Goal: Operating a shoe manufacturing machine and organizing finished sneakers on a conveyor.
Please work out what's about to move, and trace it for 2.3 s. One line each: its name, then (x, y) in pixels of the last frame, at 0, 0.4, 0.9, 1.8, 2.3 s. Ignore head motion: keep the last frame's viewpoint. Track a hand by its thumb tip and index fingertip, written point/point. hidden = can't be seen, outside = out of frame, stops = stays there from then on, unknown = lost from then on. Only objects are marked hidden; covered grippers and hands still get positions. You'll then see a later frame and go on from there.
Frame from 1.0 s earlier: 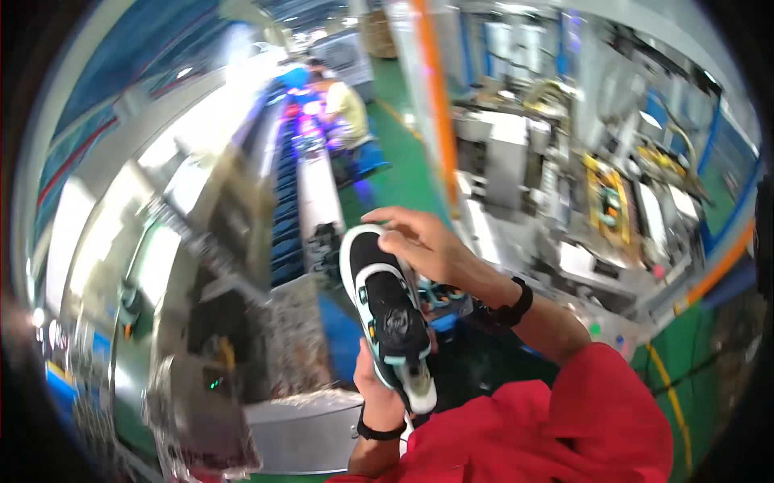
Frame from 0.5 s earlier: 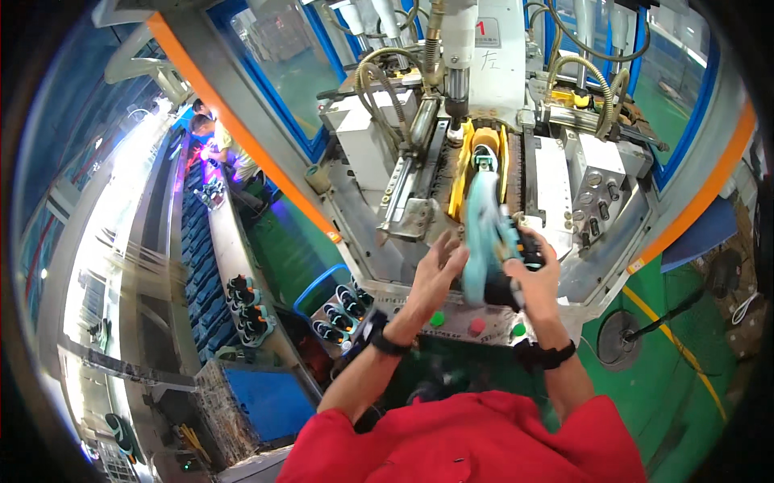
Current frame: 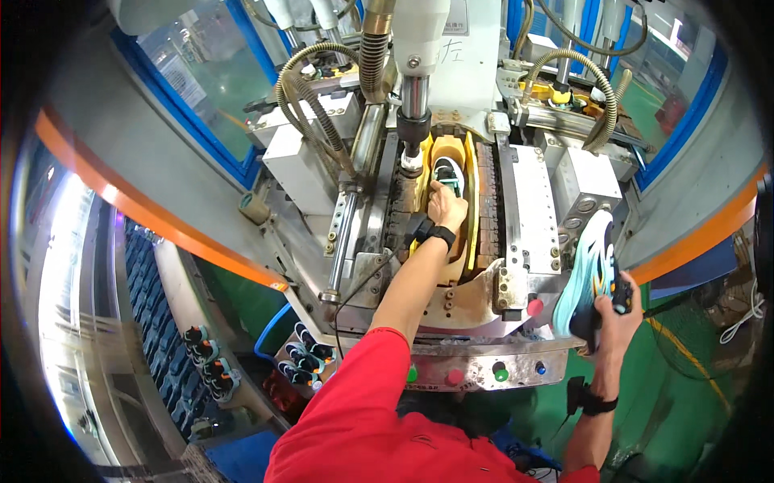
black, white and teal sneaker: (593, 280) (496, 187) (434, 198) hidden hidden
black, white and teal sneaker: (449, 181) (420, 267) (288, 442) outside outside
left hand: (460, 198)/(437, 190) (409, 290)/(410, 276) (302, 464)/(293, 455) outside outside
right hand: (604, 298)/(620, 275) (495, 172)/(512, 162) (427, 199)/(437, 172) (281, 351)/(272, 346) unknown

